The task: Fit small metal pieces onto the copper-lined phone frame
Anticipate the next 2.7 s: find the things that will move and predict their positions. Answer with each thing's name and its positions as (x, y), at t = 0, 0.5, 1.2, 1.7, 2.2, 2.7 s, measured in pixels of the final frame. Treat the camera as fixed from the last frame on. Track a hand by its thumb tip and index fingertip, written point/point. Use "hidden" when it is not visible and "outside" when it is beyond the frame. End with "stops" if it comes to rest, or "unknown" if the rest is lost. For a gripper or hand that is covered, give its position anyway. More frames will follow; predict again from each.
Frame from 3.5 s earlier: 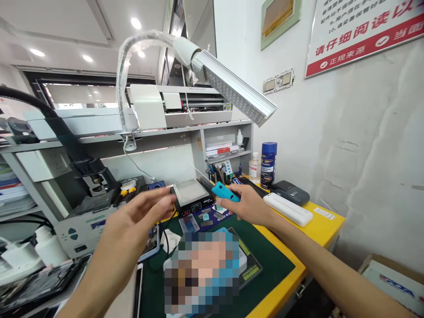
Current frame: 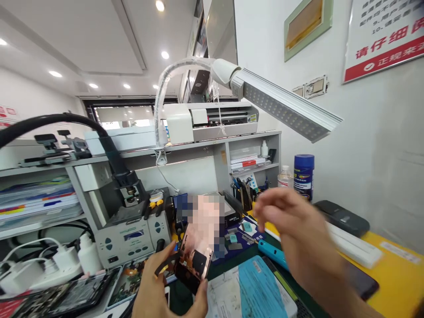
copper-lined phone screen frame: (198, 245) (216, 246) (201, 260) (197, 255) (186, 245) (188, 248)
right hand: (244, 205)/(243, 198) (218, 241)/(221, 245) (215, 259)/(214, 266) (216, 255)/(213, 268) (215, 268)/(216, 273) (219, 266)/(218, 274)

